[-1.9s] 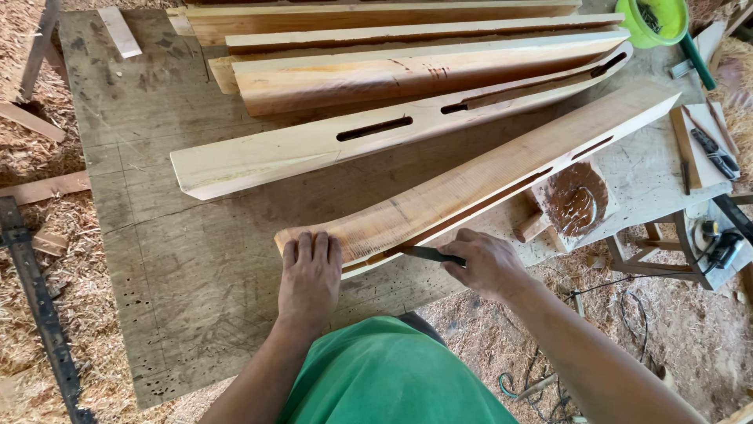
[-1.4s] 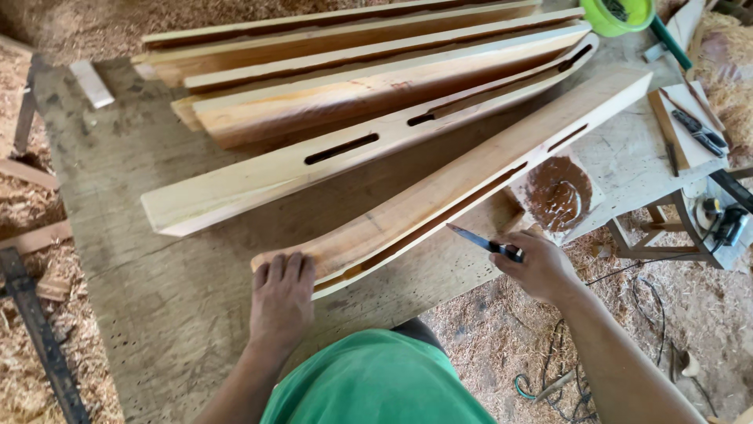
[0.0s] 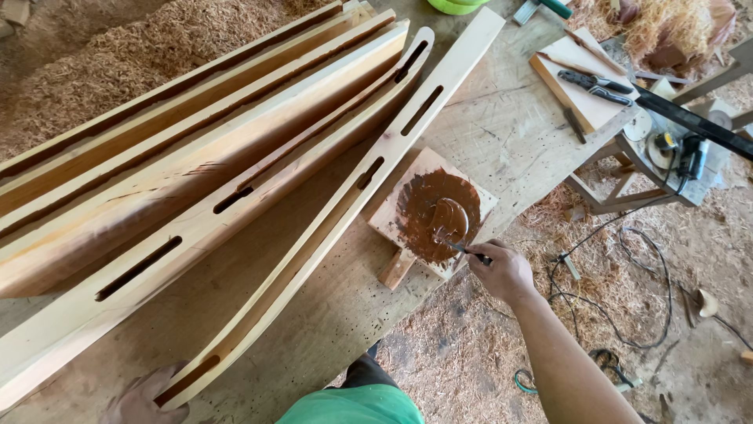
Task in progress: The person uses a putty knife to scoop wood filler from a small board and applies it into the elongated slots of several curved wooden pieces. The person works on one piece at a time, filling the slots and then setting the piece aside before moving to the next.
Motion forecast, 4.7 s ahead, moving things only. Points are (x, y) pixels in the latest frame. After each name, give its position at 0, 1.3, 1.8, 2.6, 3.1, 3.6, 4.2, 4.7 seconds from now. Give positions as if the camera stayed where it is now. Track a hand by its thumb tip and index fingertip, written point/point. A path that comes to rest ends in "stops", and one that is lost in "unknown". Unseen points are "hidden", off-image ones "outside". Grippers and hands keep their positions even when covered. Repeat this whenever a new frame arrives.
curved slotted wooden piece: (339, 214) (290, 239) (269, 251) (249, 262) (242, 264) (239, 264) (249, 259) (260, 252)
black-handled putty knife: (468, 251) (290, 339) (297, 342) (253, 380) (246, 406) (245, 406) (282, 395) (266, 384)
left hand: (187, 407)/(177, 364) (177, 410)/(165, 374) (181, 409)/(166, 378) (176, 409)/(164, 382) (171, 416)/(166, 383) (168, 412)/(162, 384) (169, 409)/(161, 380) (178, 411)/(164, 379)
right hand: (468, 261)/(470, 256) (280, 353)/(290, 338) (282, 353)/(291, 335) (240, 393)/(263, 384) outside/(256, 419) (226, 420)/(245, 397) (263, 378)/(265, 391) (255, 404)/(259, 377)

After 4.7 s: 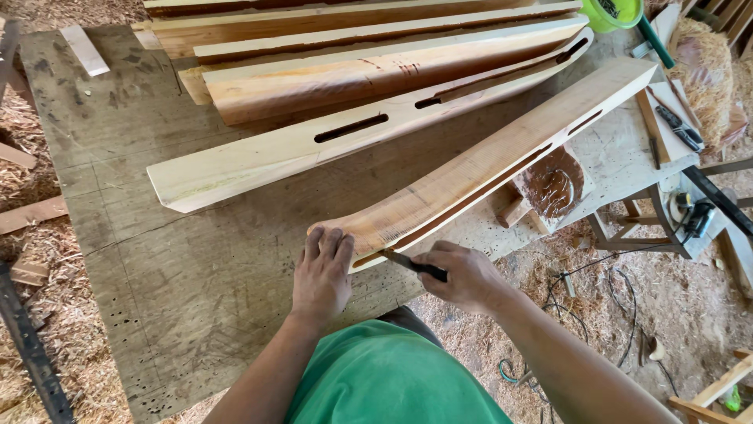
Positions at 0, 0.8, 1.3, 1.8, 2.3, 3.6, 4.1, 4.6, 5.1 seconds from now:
curved slotted wooden piece: (494, 159) (495, 155) (499, 155) (512, 149) (466, 170) (453, 175) (513, 156) (500, 150) (501, 145)
black-handled putty knife: (432, 271) (432, 259) (429, 259) (449, 274) (584, 253) (544, 238) (493, 232) (428, 245) (428, 259)
left hand: (343, 271)/(349, 237) (343, 272)/(347, 238) (344, 270)/(349, 235) (345, 271)/(347, 231) (310, 284)/(301, 251) (313, 290)/(297, 255) (346, 269)/(339, 234) (338, 265)/(342, 233) (343, 267)/(348, 235)
right hand: (423, 283)/(418, 266) (423, 269)/(422, 257) (421, 272)/(422, 267) (449, 285)/(438, 271) (581, 251)/(577, 250) (553, 239)/(545, 247) (491, 242)/(480, 237) (423, 255)/(423, 248) (419, 266)/(424, 259)

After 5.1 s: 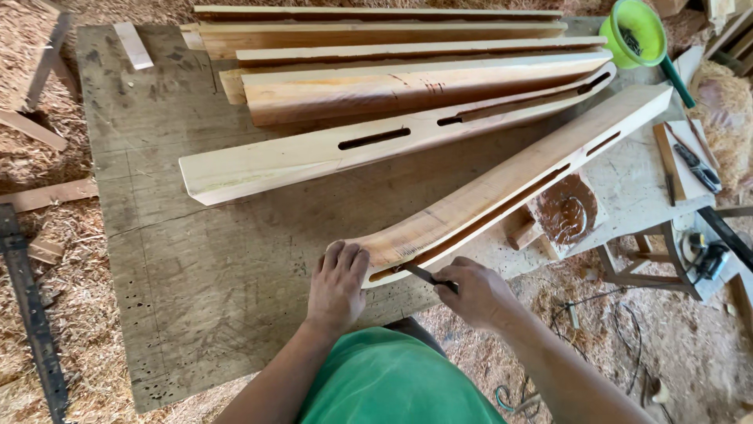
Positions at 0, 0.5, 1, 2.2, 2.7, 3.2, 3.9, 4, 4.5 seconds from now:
curved slotted wooden piece: (520, 179) (512, 182) (511, 185) (492, 190) (493, 187) (499, 182) (505, 179) (505, 177) (512, 176)
black-handled putty knife: (442, 284) (441, 280) (451, 274) (384, 296) (406, 305) (399, 294) (440, 278) (436, 276) (442, 284)
right hand: (433, 291)/(438, 284) (434, 292)/(435, 280) (446, 285)/(451, 277) (388, 307)/(402, 320) (400, 316)/(413, 320) (394, 304)/(404, 296) (433, 288)/(440, 280) (430, 285)/(437, 285) (440, 300)/(437, 293)

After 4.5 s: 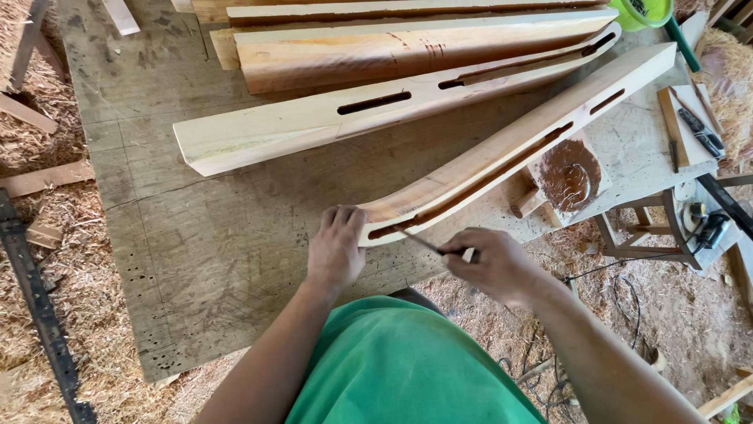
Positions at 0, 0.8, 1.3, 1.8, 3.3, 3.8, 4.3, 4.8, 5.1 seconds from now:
curved slotted wooden piece: (520, 144) (353, 213) (370, 197) (360, 212) (466, 157) (431, 159) (421, 160) (420, 166) (429, 170)
black-handled putty knife: (448, 253) (633, 244) (616, 215) (620, 215) (622, 247) (601, 251) (609, 246) (600, 248) (600, 244)
left hand: (357, 247)/(359, 217) (290, 293)/(252, 288) (371, 169)/(364, 194) (354, 197)/(349, 203) (491, 170)/(481, 129) (428, 187)/(408, 143) (390, 199)/(382, 156) (388, 202)/(378, 161) (395, 204)/(390, 164)
right hand: (447, 268)/(444, 262) (639, 228)/(623, 226) (624, 204)/(613, 200) (630, 206)/(618, 203) (620, 244)/(609, 242) (603, 252)/(595, 248) (612, 248)/(604, 241) (603, 251)/(593, 247) (601, 244)/(593, 239)

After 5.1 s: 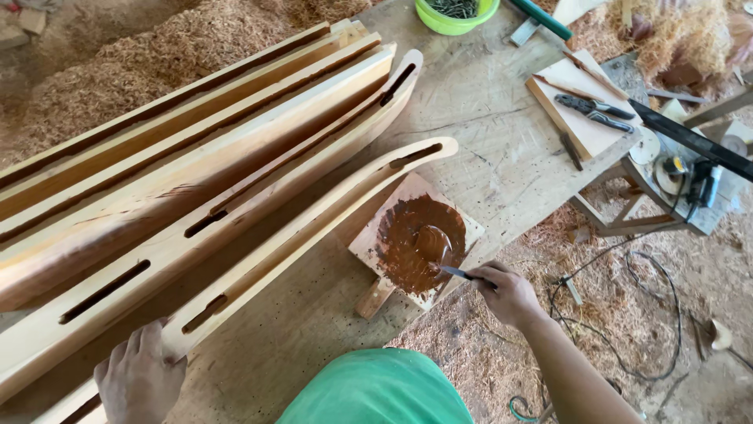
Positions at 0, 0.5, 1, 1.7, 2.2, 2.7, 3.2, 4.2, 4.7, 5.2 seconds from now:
curved slotted wooden piece: (233, 287) (231, 290) (232, 296) (239, 295) (237, 301) stops
black-handled putty knife: (476, 279) (485, 275) (478, 281) (466, 289) (467, 168) (470, 160) (457, 169) (461, 152) (452, 168) (428, 178)
left hand: (183, 358)/(158, 320) (188, 366)/(159, 327) (183, 364)/(164, 325) (188, 369)/(171, 331) (178, 363)/(169, 340) (185, 370)/(169, 344) (178, 370)/(168, 341) (172, 368)/(168, 346) (188, 370)/(175, 341) (190, 371)/(174, 339)
right hand: (475, 281)/(469, 274) (483, 275)/(485, 271) (475, 280)/(478, 279) (469, 284)/(465, 289) (469, 176)/(466, 168) (466, 167)/(467, 158) (457, 178)/(460, 167) (455, 165)/(469, 170) (449, 171)/(462, 177) (426, 184)/(440, 186)

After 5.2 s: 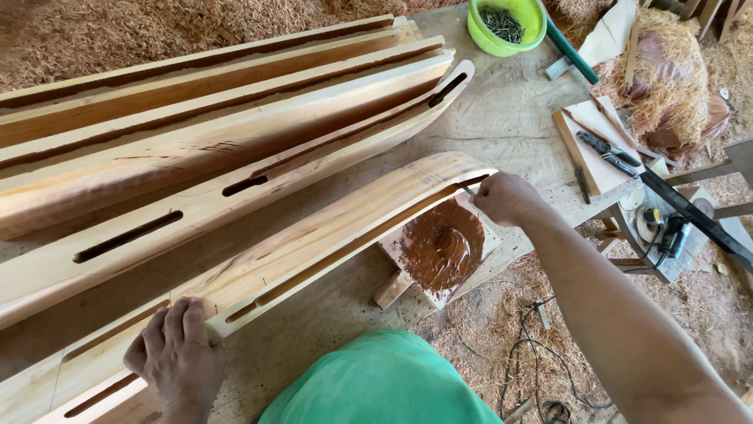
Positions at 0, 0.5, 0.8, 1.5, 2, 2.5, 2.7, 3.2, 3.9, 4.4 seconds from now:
black-handled putty knife: (473, 194) (461, 202) (484, 198) (490, 198) (513, 204) (510, 210) (517, 209) (501, 205) (522, 229) (493, 280)
right hand: (472, 199)/(481, 204) (462, 213)/(472, 220) (479, 205)/(485, 202) (488, 205)/(493, 203) (496, 186)/(502, 202) (497, 200)/(508, 215) (507, 201)/(515, 217) (498, 198)/(505, 211) (526, 238)/(521, 235) (492, 290)/(492, 280)

